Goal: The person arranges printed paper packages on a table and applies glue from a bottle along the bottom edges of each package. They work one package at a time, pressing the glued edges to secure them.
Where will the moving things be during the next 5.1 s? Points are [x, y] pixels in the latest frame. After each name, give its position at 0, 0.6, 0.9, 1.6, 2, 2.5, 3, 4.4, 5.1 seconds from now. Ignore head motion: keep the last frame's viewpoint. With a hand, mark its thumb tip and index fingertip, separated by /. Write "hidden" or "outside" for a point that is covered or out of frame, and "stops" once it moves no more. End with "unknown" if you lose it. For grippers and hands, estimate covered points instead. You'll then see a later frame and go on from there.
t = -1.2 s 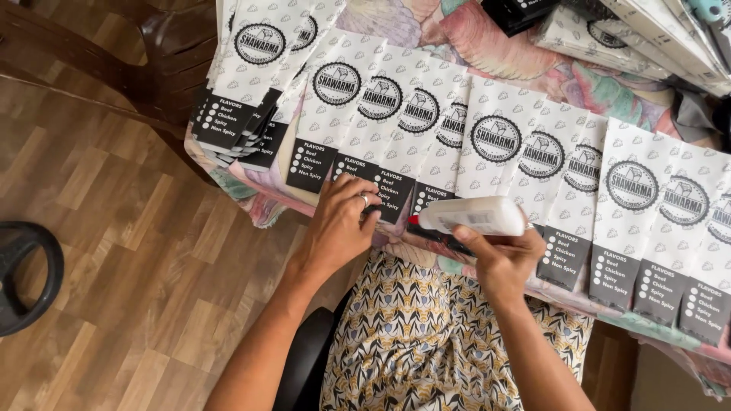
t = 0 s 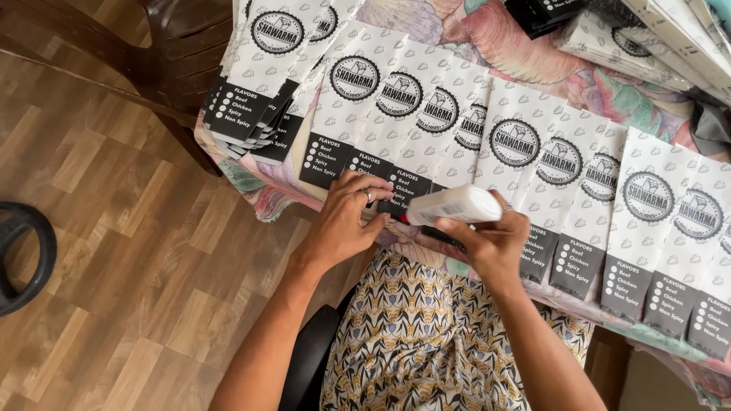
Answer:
white glue bottle with red tip: [452, 207] [443, 209] [444, 207] [488, 211] [428, 190] [402, 185] [412, 190] [425, 188] [419, 184]
left hand: [383, 217]/[391, 201] [378, 212]/[390, 202] [368, 206]/[393, 203] [369, 198]/[386, 197] [353, 199]/[352, 194] [343, 207]/[351, 188] [342, 211]/[350, 187] [352, 198]/[358, 180] [346, 209]/[358, 181]
right hand: [441, 225]/[455, 204] [433, 225]/[447, 204] [433, 223]/[446, 203] [474, 224]/[500, 200] [413, 208]/[433, 182] [390, 204]/[406, 179] [405, 213]/[417, 186] [410, 206]/[431, 176] [405, 203]/[420, 174]

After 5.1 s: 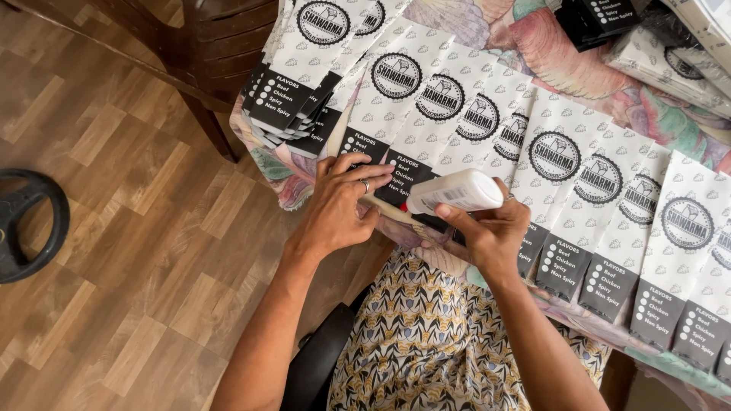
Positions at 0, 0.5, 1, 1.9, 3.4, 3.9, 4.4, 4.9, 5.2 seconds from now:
white glue bottle with red tip: [453, 193] [457, 193] [454, 199] [435, 186] [381, 154] [408, 162] [407, 167] [405, 162] [369, 144]
left hand: [374, 211]/[389, 184] [382, 199]/[390, 181] [374, 199]/[389, 182] [366, 192]/[386, 185] [335, 192]/[342, 169] [347, 182]/[345, 168] [336, 175]/[345, 166] [326, 170]/[343, 164] [321, 169]/[337, 166]
right hand: [437, 211]/[456, 183] [443, 212]/[461, 182] [442, 222]/[461, 198] [419, 204]/[440, 177] [363, 172]/[382, 149] [392, 181]/[411, 159] [390, 185]/[406, 164] [388, 180]/[405, 160] [355, 163]/[371, 142]

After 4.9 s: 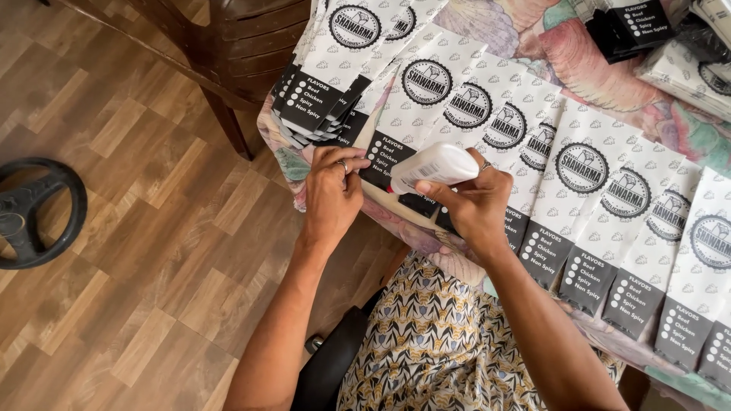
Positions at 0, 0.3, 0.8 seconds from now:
white glue bottle with red tip: [433, 168] [398, 149] [402, 153]
right hand: [415, 185]/[433, 166] [383, 167]/[400, 147] [380, 171]/[402, 156]

